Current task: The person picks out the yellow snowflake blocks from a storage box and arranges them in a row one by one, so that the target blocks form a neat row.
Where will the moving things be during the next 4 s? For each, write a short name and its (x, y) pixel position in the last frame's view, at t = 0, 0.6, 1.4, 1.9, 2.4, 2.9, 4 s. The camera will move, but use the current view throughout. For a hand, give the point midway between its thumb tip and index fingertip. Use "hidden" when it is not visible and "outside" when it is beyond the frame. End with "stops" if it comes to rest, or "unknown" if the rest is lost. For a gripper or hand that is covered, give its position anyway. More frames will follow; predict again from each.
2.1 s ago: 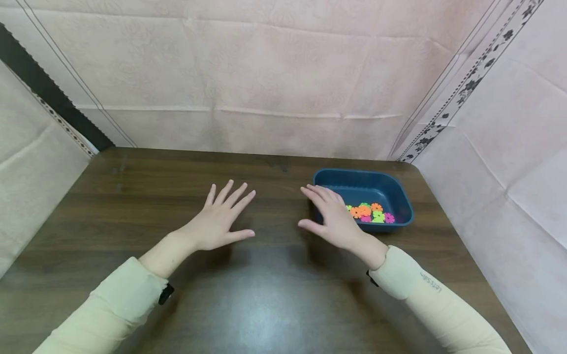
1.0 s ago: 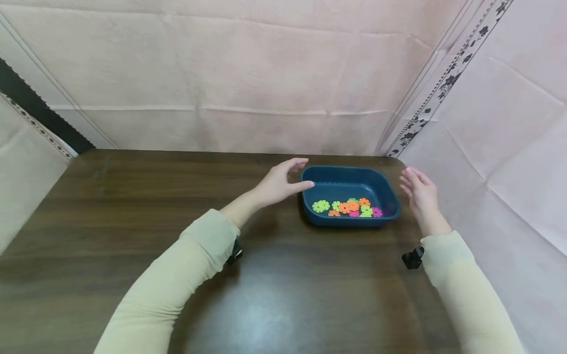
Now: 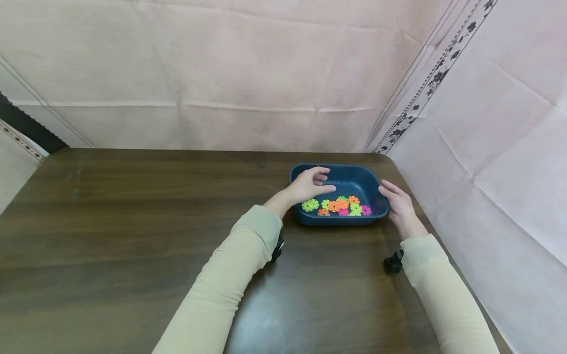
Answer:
yellow snowflake block: (307, 206) (307, 206) (311, 203) (313, 202) (310, 181) (284, 170) (256, 197)
left hand: (330, 179) (327, 187) (317, 199) (323, 196) (312, 177) (285, 164) (252, 194)

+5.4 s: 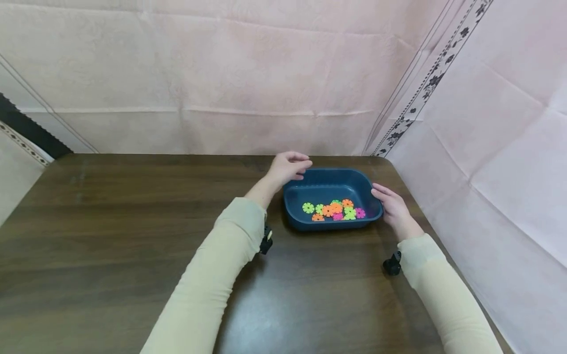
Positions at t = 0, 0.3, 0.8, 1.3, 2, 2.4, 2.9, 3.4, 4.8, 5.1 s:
yellow snowflake block: (308, 207) (308, 207) (308, 207) (312, 207) hidden hidden hidden (313, 207) (295, 182) (286, 181)
left hand: (308, 161) (319, 180) (314, 204) (310, 206) (314, 206) (316, 208) (315, 205) (315, 203) (294, 176) (283, 176)

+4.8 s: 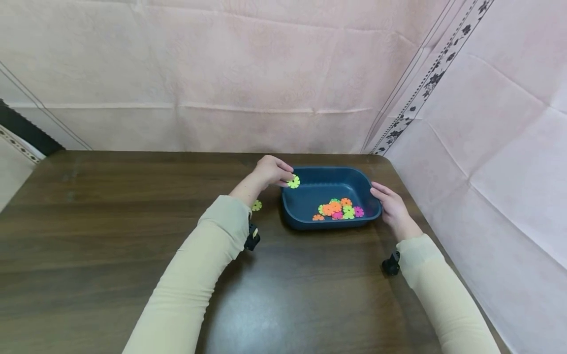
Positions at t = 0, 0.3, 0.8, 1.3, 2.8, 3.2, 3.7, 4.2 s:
yellow snowflake block: (293, 181) (285, 180) (257, 187) (237, 199) (238, 206) stops
left hand: (292, 175) (282, 174) (253, 181) (235, 194) (320, 176) (326, 195) (322, 208) (325, 211)

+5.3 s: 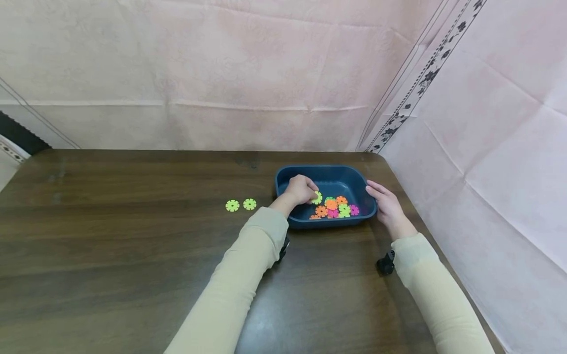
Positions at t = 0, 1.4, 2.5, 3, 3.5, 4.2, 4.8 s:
yellow snowflake block: (316, 198) (242, 174) (218, 204) stops
left hand: (317, 194) (237, 171) (213, 201) (222, 189) (266, 161) (335, 181) (344, 203)

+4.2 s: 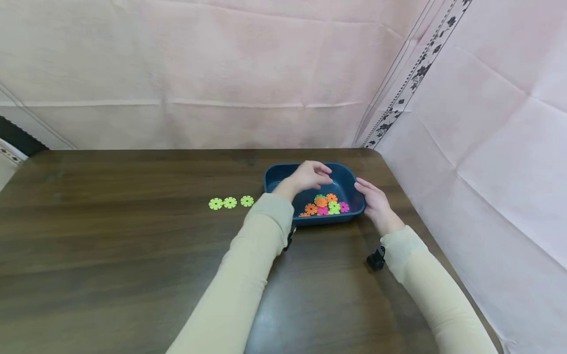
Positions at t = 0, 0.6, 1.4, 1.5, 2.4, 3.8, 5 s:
yellow snowflake block: (334, 206) (334, 206) (337, 206) (338, 206) (323, 189) (236, 172) (201, 203)
left hand: (330, 176) (340, 198) (336, 205) (335, 204) (322, 185) (233, 168) (198, 198)

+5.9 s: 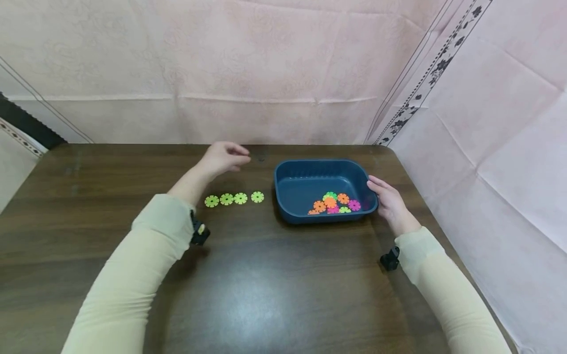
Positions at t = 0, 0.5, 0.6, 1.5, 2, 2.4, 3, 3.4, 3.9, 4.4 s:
yellow snowflake block: (328, 199) (328, 199) (328, 199) (328, 199) (328, 199) (328, 201) (326, 193) (320, 183) (296, 163) (254, 163)
left hand: (247, 157) (321, 163) (325, 168) (326, 194) (329, 203) (328, 203) (325, 189) (319, 177) (291, 158) (249, 160)

